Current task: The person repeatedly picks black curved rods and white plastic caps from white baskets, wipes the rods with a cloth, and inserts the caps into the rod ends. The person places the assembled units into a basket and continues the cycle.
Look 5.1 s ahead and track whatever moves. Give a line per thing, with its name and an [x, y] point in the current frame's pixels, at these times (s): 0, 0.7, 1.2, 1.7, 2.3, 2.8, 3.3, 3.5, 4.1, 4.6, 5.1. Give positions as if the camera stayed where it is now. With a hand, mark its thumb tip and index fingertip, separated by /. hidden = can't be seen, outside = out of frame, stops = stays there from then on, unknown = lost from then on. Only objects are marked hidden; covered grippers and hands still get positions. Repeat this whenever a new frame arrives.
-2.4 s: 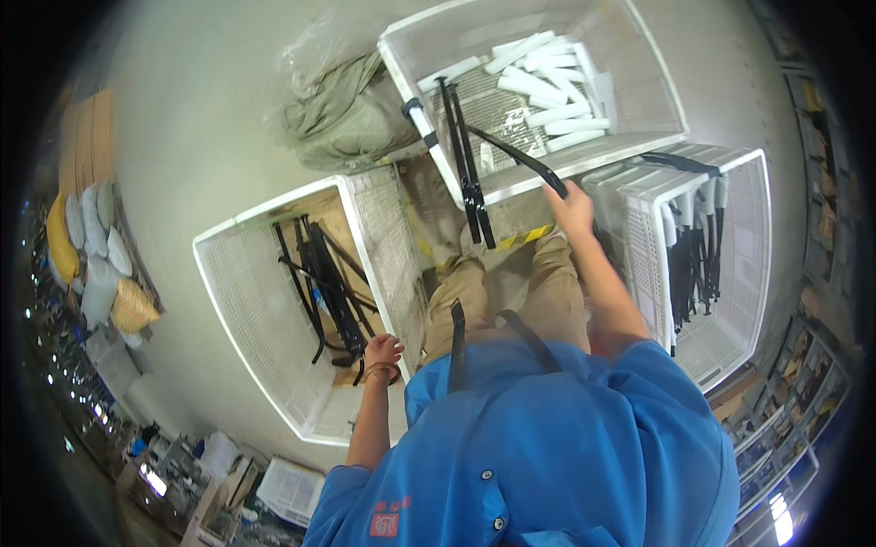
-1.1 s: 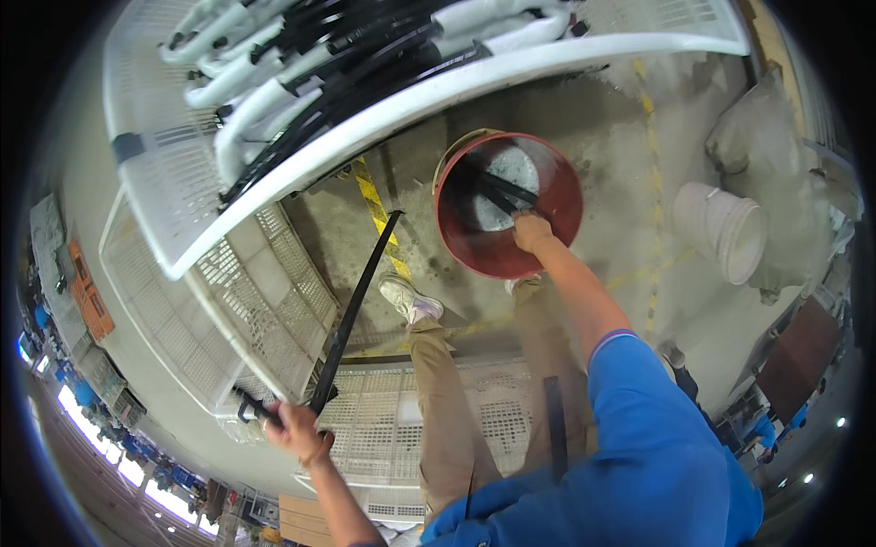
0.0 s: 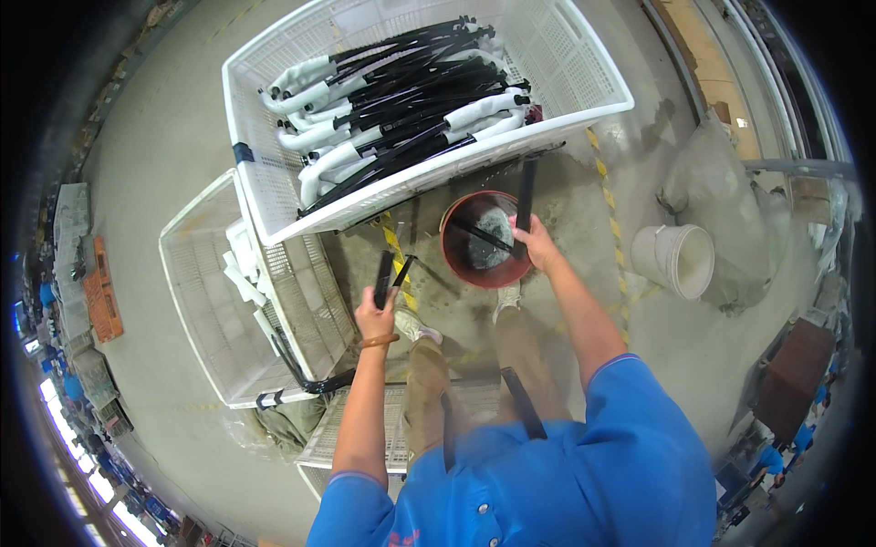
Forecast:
black curved metal rod: [390, 284] [468, 301] [464, 309] [461, 303] [410, 287] [439, 373] [458, 470] [437, 467] [407, 454] [320, 449] [336, 480]
black foam grip tube: [524, 208] [605, 221] [560, 197] [581, 202] [525, 185] [592, 301] [700, 294] [584, 278] [344, 345] [244, 360] [296, 446]
left hand: [394, 288]/[382, 295] [485, 328]/[443, 307] [491, 322]/[446, 310] [487, 315]/[441, 308] [438, 290]/[409, 278] [453, 397]/[431, 355] [472, 524]/[467, 503] [468, 508]/[464, 501] [430, 458]/[428, 449] [325, 436]/[326, 436] [327, 467]/[336, 468]
right hand: [511, 232]/[514, 216] [591, 214]/[578, 207] [555, 186]/[528, 190] [537, 189]/[524, 190] [552, 300]/[592, 244] [489, 355]/[476, 330] [612, 321]/[615, 245] [536, 322]/[543, 268] [389, 429]/[381, 429] [280, 398]/[279, 395] [252, 303]/[247, 301]

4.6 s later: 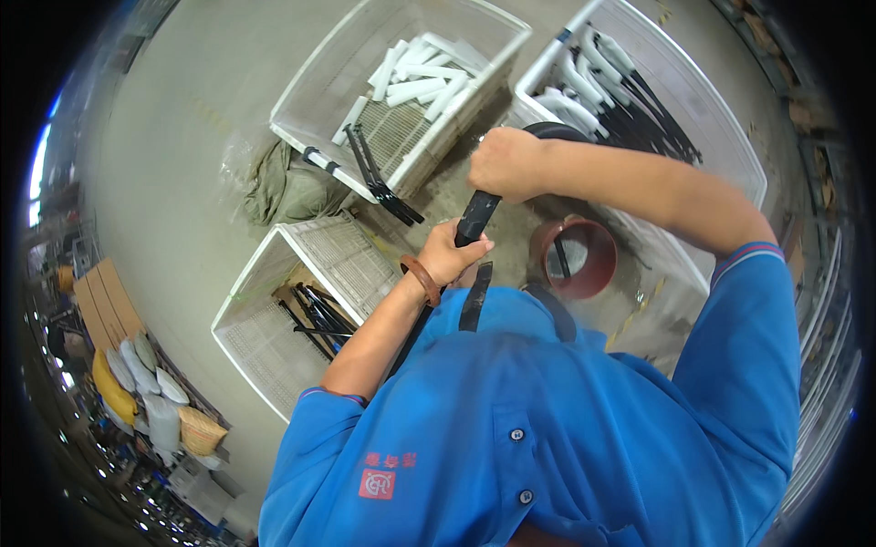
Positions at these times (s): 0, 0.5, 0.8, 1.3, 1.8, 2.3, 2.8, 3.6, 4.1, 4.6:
black curved metal rod: [458, 246] [327, 275] [384, 315] [421, 350] [340, 239] [321, 213] [327, 230] [359, 205] [347, 166] [415, 192]
black foam grip tube: [527, 137] [320, 215] [366, 279] [387, 345] [312, 224] [301, 173] [306, 163] [340, 130] [334, 81] [420, 132]
white foam sleeve: [443, 98] [443, 98] [443, 98] [458, 111] [410, 61] [424, 51] [409, 68] [424, 36] [485, 7] [439, 57]
left hand: [490, 244]/[479, 244] [337, 259]/[338, 268] [395, 303]/[395, 313] [443, 328]/[439, 333] [363, 227]/[360, 233] [347, 208]/[344, 213] [349, 220]/[346, 232] [378, 195]/[374, 207] [379, 164]/[370, 175] [454, 183]/[444, 190]
right hand: [498, 183]/[499, 180] [457, 98]/[451, 92] [461, 102]/[460, 102] [472, 112]/[466, 103] [403, 64]/[398, 65] [414, 43]/[411, 47] [392, 57]/[378, 65] [399, 33]/[390, 42] [489, 30]/outside [484, 37]/[462, 19]

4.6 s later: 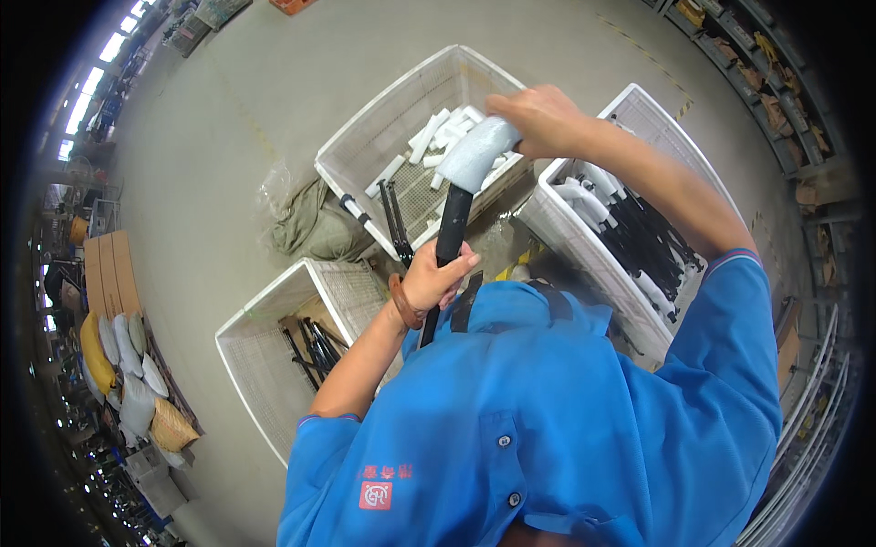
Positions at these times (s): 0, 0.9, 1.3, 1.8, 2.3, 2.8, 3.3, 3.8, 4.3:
black curved metal rod: [445, 260] [460, 240] [565, 194] [613, 240] [606, 229] stops
black curved metal rod: [399, 218] [399, 218] [399, 218] [399, 218] [399, 218] [403, 229] [462, 168] [565, 268] [494, 298]
white foam sleeve: [482, 150] [543, 174] [652, 302] [688, 316] [660, 292] stops
left hand: [476, 258]/[467, 262] [500, 247]/[489, 236] [630, 237]/[655, 223] [494, 228]/[493, 214] [433, 307]/[426, 304] [413, 401]/[414, 403] [396, 306]/[390, 296] [570, 282]/[574, 261] [497, 274]/[492, 273]
right hand: [520, 138]/[505, 120] [502, 221]/[501, 207] [643, 291]/[650, 273] [676, 299]/[681, 279] [574, 211]/[569, 206] [417, 271]/[424, 270] [526, 199]/[544, 184] [574, 273]/[581, 257] [561, 355]/[562, 351]

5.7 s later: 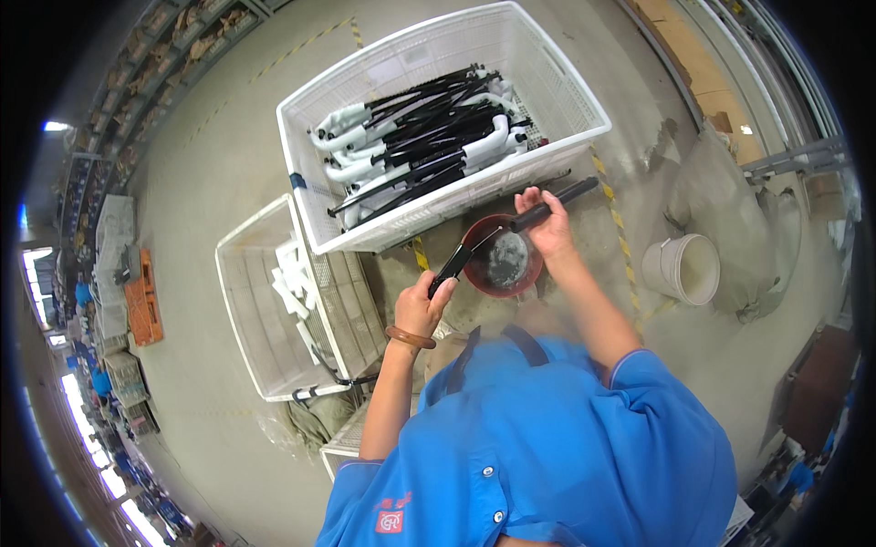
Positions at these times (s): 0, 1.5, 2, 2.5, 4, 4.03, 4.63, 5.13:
black curved metal rod: [454, 265] [460, 260] [459, 266] [457, 266] [453, 282] [454, 281] [450, 286] [367, 314]
black foam grip tube: [553, 204] [474, 161] [460, 167] [451, 178] [469, 206] [468, 206] [512, 233] [517, 242]
left hand: [453, 282]/[439, 288] [467, 271]/[446, 285] [466, 274]/[446, 289] [466, 273]/[448, 283] [461, 288]/[440, 296] [461, 288]/[440, 296] [452, 300]/[442, 288] [381, 350]/[368, 339]
right hand: [545, 191]/[539, 191] [442, 193]/[444, 199] [435, 196]/[441, 197] [434, 198]/[433, 202] [446, 236]/[445, 242] [444, 237]/[443, 243] [471, 282]/[465, 269] [468, 274]/[466, 239]

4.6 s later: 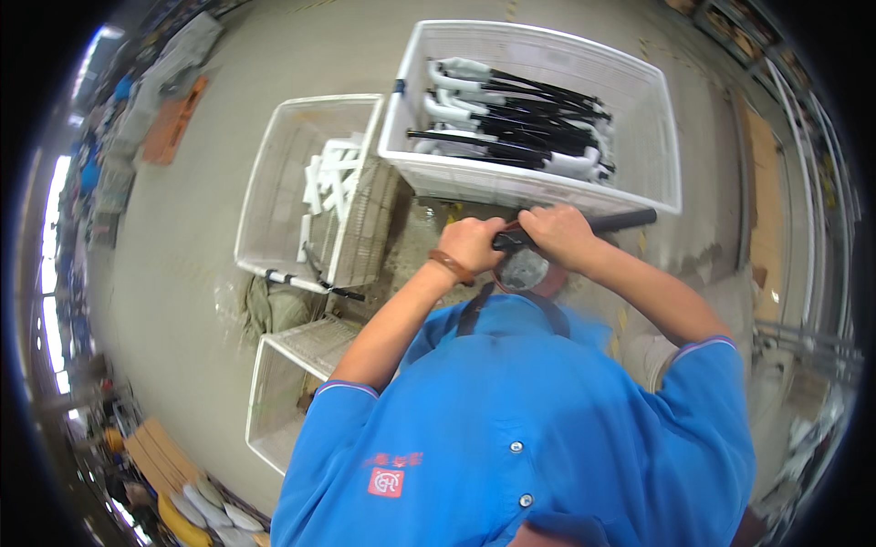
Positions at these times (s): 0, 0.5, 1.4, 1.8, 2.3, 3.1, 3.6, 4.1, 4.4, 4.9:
black curved metal rod: [504, 241] [435, 208] [426, 293] [367, 318] [415, 348] [442, 345] [469, 315] [461, 315] [398, 293] [431, 304]
black foam grip tube: [589, 226] [626, 213] [435, 220] [370, 194] [474, 188] [480, 192] [507, 225] [501, 209] [425, 151] [466, 154]
left hand: [504, 250]/[501, 236] [438, 244]/[431, 228] [460, 327]/[440, 329] [404, 324]/[395, 338] [457, 361]/[442, 365] [483, 357]/[461, 363] [499, 341]/[482, 340] [488, 327]/[473, 330] [425, 292]/[419, 309] [472, 304]/[456, 317]
right hand: [530, 244]/[534, 230] [578, 214]/[584, 191] [450, 206]/[440, 197] [404, 184]/[374, 175] [526, 242]/[521, 214] [494, 218]/[491, 190] [507, 230]/[498, 209] [475, 261]/[465, 254] [513, 143]/[474, 105] [535, 161]/[530, 144]

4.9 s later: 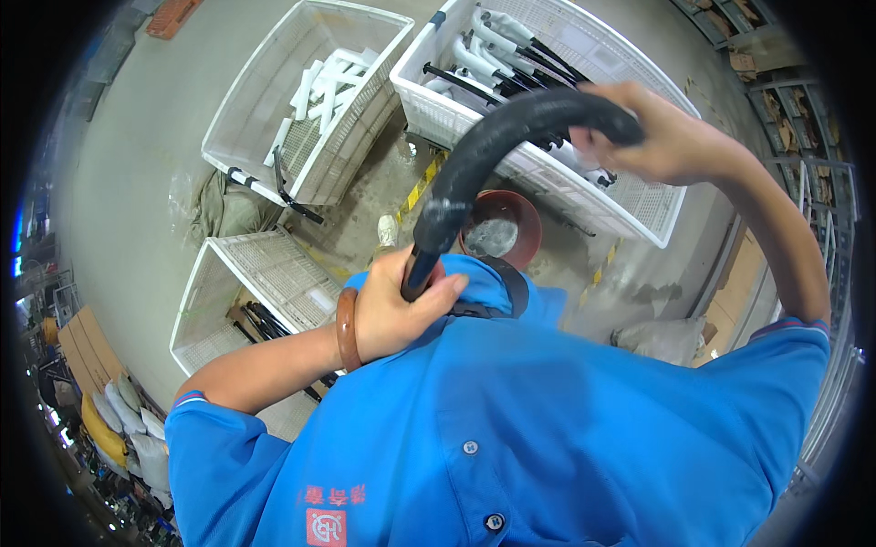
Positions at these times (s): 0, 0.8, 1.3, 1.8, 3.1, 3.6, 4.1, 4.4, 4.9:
black curved metal rod: [418, 273] [431, 293] [435, 294] [338, 280] [126, 286] [258, 294] [262, 266] [236, 230] [250, 210]
black foam grip tube: [520, 118] [504, 197] [473, 248] [361, 206] [75, 282] [212, 304] [245, 268] [222, 220] [241, 190]
white foam sleeve: hidden hidden hidden hidden [316, 114] [354, 137] [314, 114] [303, 93] [246, 118]
left hand: [461, 284]/[437, 292] [473, 310]/[449, 314] [462, 314]/[447, 303] [371, 282]/[361, 270] [131, 272]/[134, 279] [264, 289]/[269, 293] [277, 256]/[275, 259] [250, 218]/[247, 224] [255, 194]/[256, 206]
right hand: [596, 162]/[594, 140] [521, 195]/[509, 173] [488, 257]/[479, 232] [365, 198]/[355, 192] [339, 108]/[341, 109] [357, 134]/[349, 131] [312, 120]/[315, 121] [299, 82]/[296, 89] [223, 109]/[226, 119]

